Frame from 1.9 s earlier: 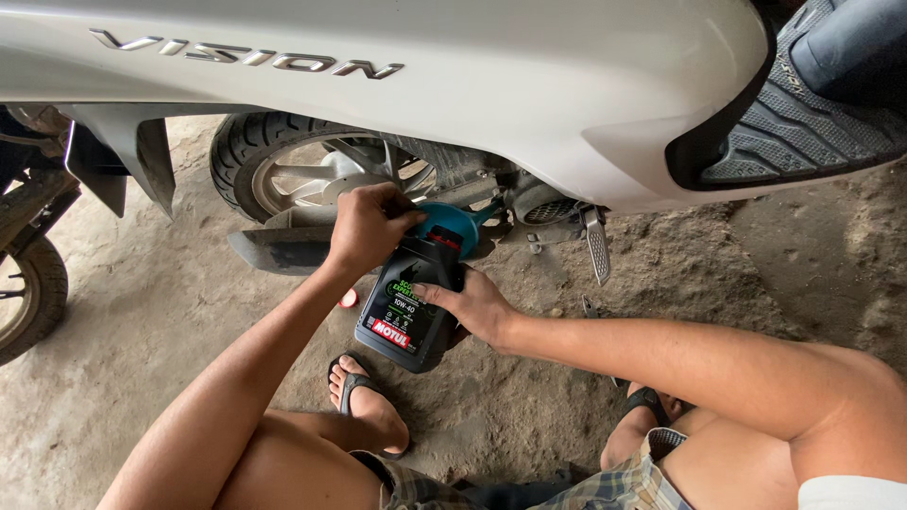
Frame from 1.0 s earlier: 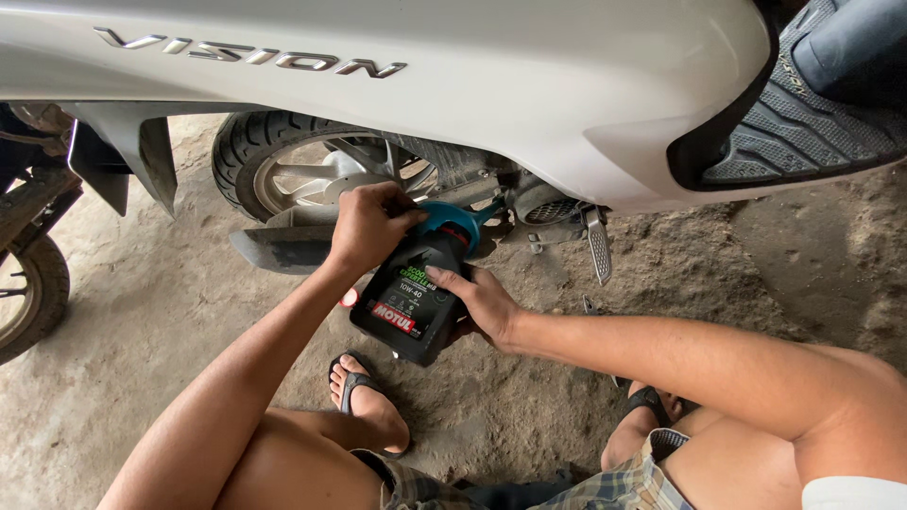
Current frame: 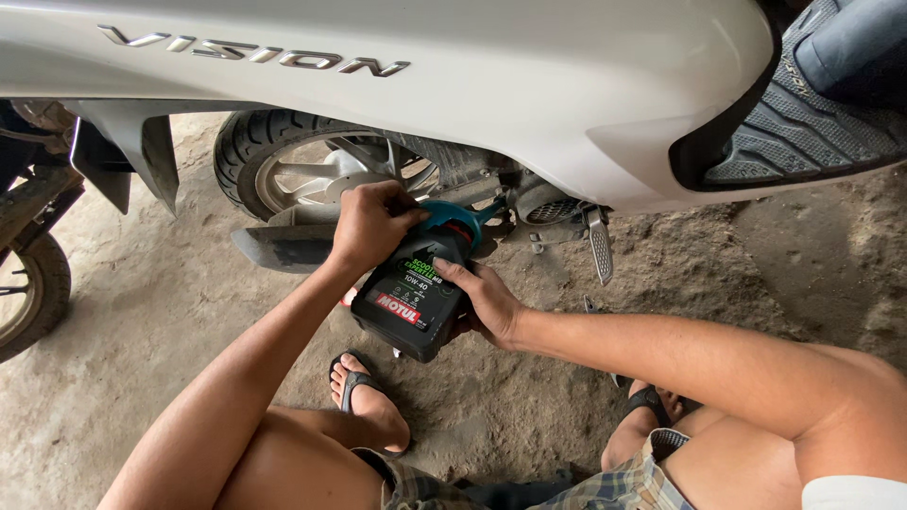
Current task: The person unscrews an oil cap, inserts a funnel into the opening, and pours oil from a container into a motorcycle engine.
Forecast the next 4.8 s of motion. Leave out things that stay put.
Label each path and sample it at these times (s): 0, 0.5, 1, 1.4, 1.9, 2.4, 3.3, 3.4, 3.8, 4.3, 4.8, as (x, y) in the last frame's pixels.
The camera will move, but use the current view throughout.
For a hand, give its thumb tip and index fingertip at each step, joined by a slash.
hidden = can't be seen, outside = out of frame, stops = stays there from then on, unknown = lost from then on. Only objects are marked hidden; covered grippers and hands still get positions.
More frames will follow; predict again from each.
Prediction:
black Motul oil bottle: (412, 293) (413, 294) (414, 294) (417, 291) (422, 285) (427, 282) (429, 278) (430, 276) (434, 273) (440, 270) (443, 265)
right hand: (431, 258)/(426, 273) (434, 259)/(427, 274) (435, 258)/(427, 275) (442, 254)/(430, 274) (454, 241)/(436, 263) (461, 235)/(437, 262) (459, 231)/(447, 282) (456, 224)/(445, 277) (460, 225)/(457, 276) (463, 225)/(468, 269) (462, 221)/(470, 258)

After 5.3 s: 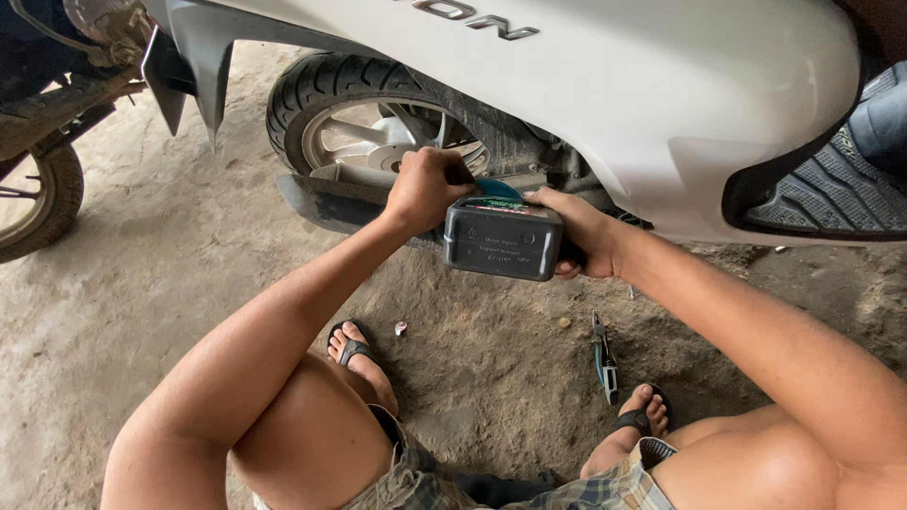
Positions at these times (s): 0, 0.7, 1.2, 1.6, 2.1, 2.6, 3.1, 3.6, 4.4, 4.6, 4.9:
black Motul oil bottle: (502, 238) (507, 237) (507, 236) (499, 244) (490, 264) (492, 310) (479, 325) (492, 324) stops
blue plastic funnel: (497, 190) (496, 190) (496, 190) (495, 191) (495, 193) (494, 216) (486, 217) (486, 219) (482, 244) (485, 244) (500, 237)
left hand: (474, 189)/(474, 183) (474, 188)/(473, 181) (474, 188)/(473, 181) (476, 192)/(474, 184) (476, 195)/(472, 185) (473, 193)/(470, 185) (466, 191)/(465, 186) (468, 199)/(462, 189) (462, 226)/(463, 220) (463, 224)/(464, 220) (476, 218)/(478, 213)
right hand: (523, 197)/(527, 240) (520, 192)/(529, 241) (522, 190)/(537, 240) (516, 193)/(531, 244) (505, 214)/(521, 255) (493, 329)/(519, 289) (498, 347)/(499, 312) (537, 322)/(534, 295) (513, 233)/(508, 214) (516, 235)/(512, 214) (514, 234)/(518, 213)

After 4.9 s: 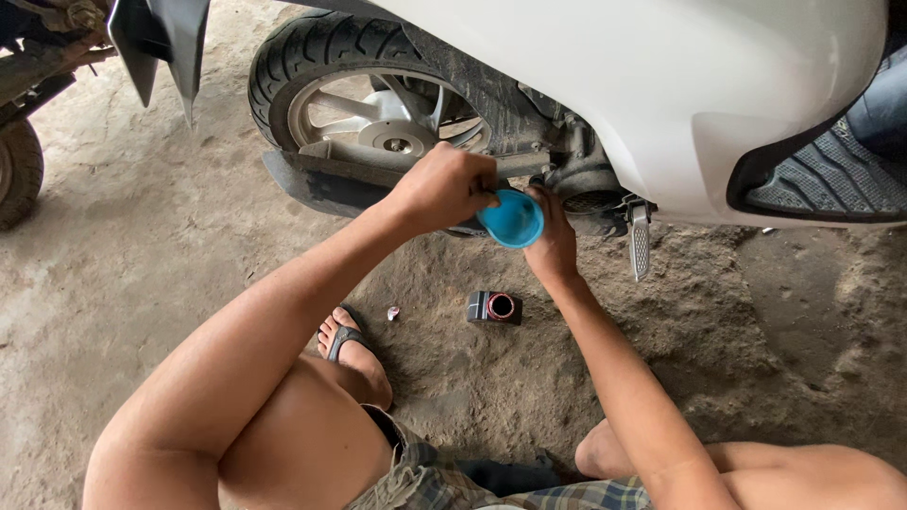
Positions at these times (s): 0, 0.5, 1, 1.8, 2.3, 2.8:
blue plastic funnel: (512, 218) (496, 236) (499, 262) (422, 302) (481, 286) (506, 291)
left hand: (491, 198)/(492, 192) (475, 227)/(474, 223) (463, 277)/(465, 264) (384, 278)/(393, 265) (476, 255)/(478, 248) (487, 271)/(503, 252)
right hand: (522, 215)/(528, 193) (525, 225)/(514, 201) (525, 239)/(510, 221) (452, 308)/(448, 291) (489, 303)/(498, 288) (507, 337)/(525, 284)

